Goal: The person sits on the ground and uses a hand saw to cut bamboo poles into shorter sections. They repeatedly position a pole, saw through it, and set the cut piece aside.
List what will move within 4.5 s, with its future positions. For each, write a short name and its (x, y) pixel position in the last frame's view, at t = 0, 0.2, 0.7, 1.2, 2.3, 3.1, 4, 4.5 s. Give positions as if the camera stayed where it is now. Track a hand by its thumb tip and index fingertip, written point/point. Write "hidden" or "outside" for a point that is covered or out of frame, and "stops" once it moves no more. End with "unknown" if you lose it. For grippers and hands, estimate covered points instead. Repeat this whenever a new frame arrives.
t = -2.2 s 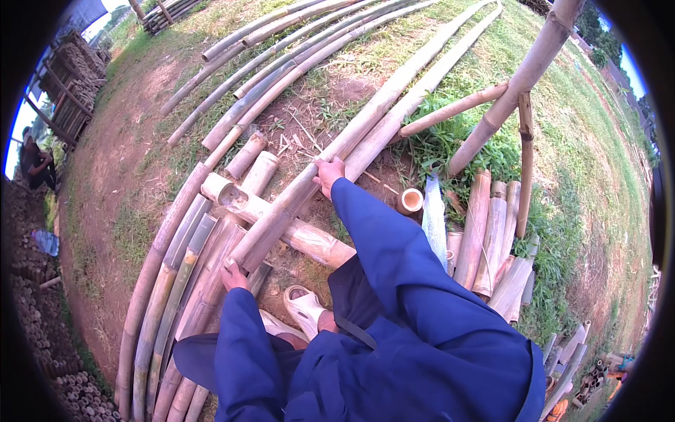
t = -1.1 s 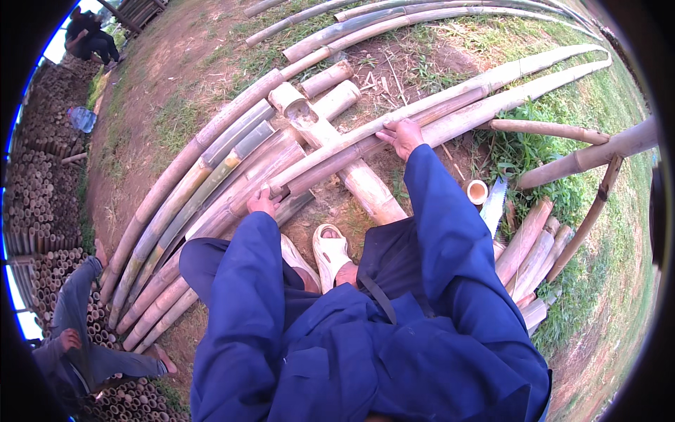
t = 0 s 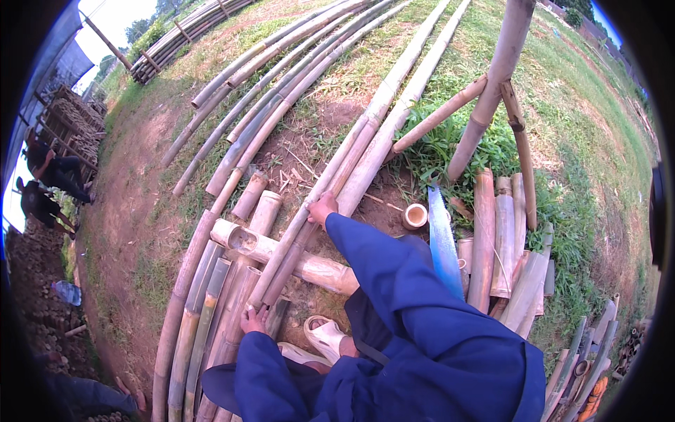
cut tan bamboo section: (310, 225) (310, 224) (299, 237) (287, 255) (293, 241) (220, 286) outside outside
short bamboo measuring strip: (312, 198) (312, 198) (296, 219) (280, 245) (352, 245) (346, 273) (325, 293) (326, 288)
left hand: (248, 305)/(249, 305) (246, 305)/(248, 304) (247, 309)/(247, 307) (257, 304)/(254, 301) (295, 277)/(272, 257) (218, 312)/(199, 291) outside (322, 412)/outside
right hand: (308, 206)/(321, 198) (308, 204)/(321, 197) (306, 206)/(316, 202) (314, 198)/(321, 198) (363, 231)/(366, 233) (368, 230)/(370, 232) (365, 214)/(368, 215) (369, 218)/(371, 219)

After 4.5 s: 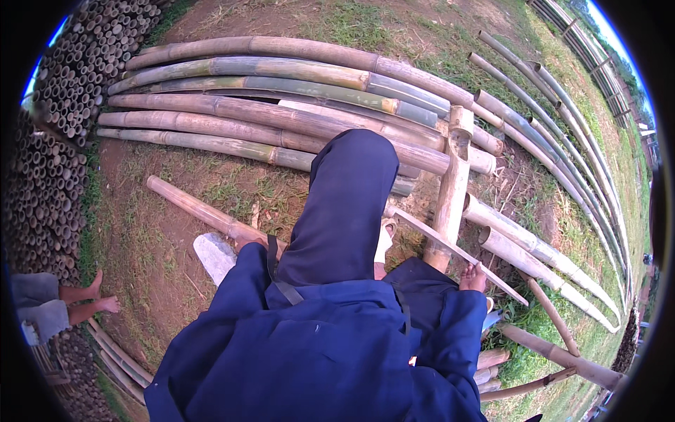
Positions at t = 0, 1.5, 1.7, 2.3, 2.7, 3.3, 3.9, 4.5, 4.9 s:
cut tan bamboo section: (218, 220) (194, 197) stops
short bamboo measuring strip: (456, 250) (384, 191) (379, 189) stops
long split bamboo strip: (274, 96) (274, 96) (274, 96) (298, 89) (279, 90) (277, 112) (275, 91) (258, 169) (262, 187)
left hand: (256, 239)/(235, 245) (356, 122)/(356, 106) (357, 123)/(358, 106) (354, 107)/(356, 96) (332, 105)/(333, 93) (204, 90)/(220, 95) (253, 70)/(268, 71) (269, 158)/(269, 166) (260, 166)/(244, 167)
right hand: (480, 261)/(477, 262) (367, 215)/(362, 209) (405, 238)/(402, 232) (442, 200)/(445, 189) (431, 140)/(448, 107) (428, 154)/(431, 153) (457, 176)/(462, 168) (424, 211)/(433, 197) (420, 231)/(424, 221)

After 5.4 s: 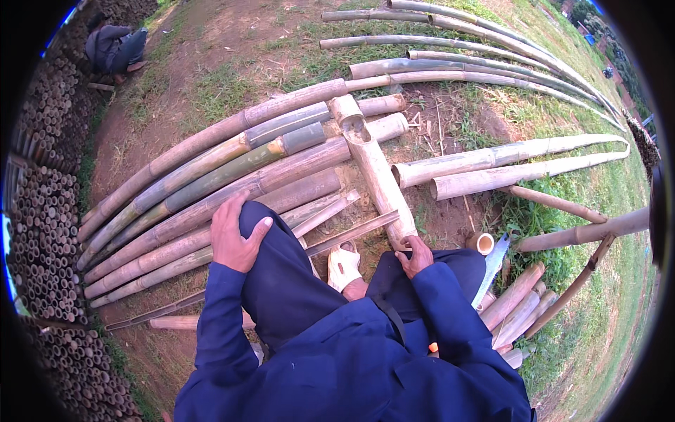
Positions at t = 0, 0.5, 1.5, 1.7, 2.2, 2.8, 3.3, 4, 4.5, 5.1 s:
left hand: (268, 221)/(245, 194) (318, 135)/(313, 112) (304, 162)/(297, 150) (301, 161)/(295, 147) (301, 159)/(295, 144) (301, 158)/(294, 144) (300, 161)/(294, 146) (304, 160)/(297, 147) (299, 159)/(293, 146) (292, 159)/(288, 147)

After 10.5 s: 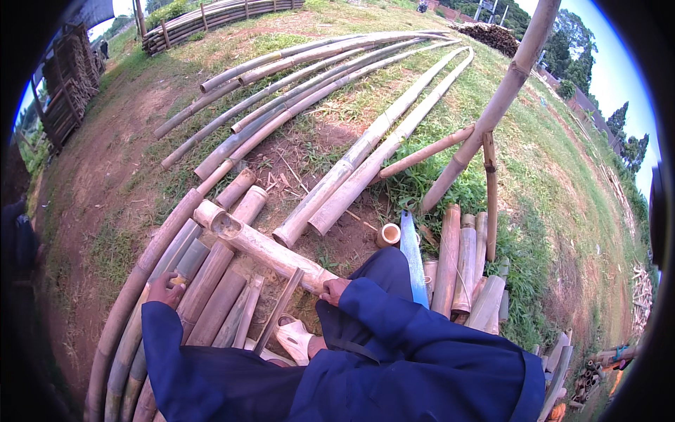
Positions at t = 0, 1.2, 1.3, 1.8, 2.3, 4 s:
long pale bamboo pole: (316, 96) (316, 96) (316, 96) (316, 96) (266, 121) (319, 118)
left hand: (182, 287)/(176, 275) (185, 287)/(178, 275) (185, 285)/(178, 272) (177, 251)/(171, 245) (187, 197)/(185, 202) (239, 230)/(226, 217)
right hand: (320, 296)/(329, 293) (322, 295)/(330, 293) (319, 291)/(325, 290) (258, 252)/(258, 237) (255, 262)/(261, 231) (284, 273)/(284, 248)

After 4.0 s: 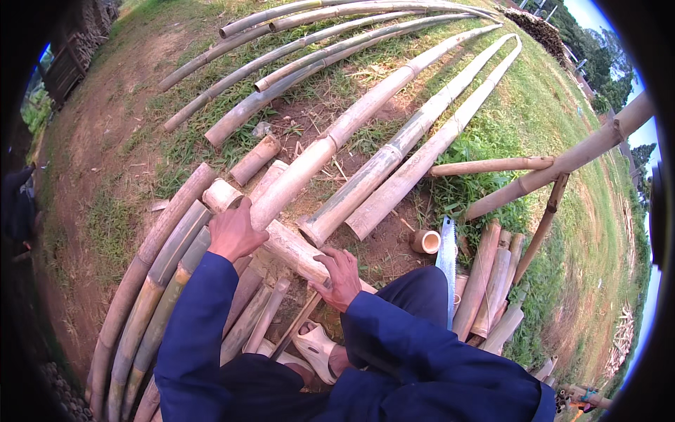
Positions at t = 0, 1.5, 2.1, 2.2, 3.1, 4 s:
long pale bamboo pole: (380, 95) (473, 159) (429, 244) (419, 243) (412, 153) (281, 253)
left hand: (261, 234)/(244, 213) (318, 352)/(307, 337) (230, 362)/(216, 349) (229, 359)/(214, 345) (313, 242)/(293, 222) (220, 319)/(200, 304)
right hand: (312, 283)/(316, 258) (409, 276)/(415, 269) (400, 286)/(408, 277) (401, 286)/(409, 277) (391, 288)/(399, 276) (406, 279)/(413, 271)

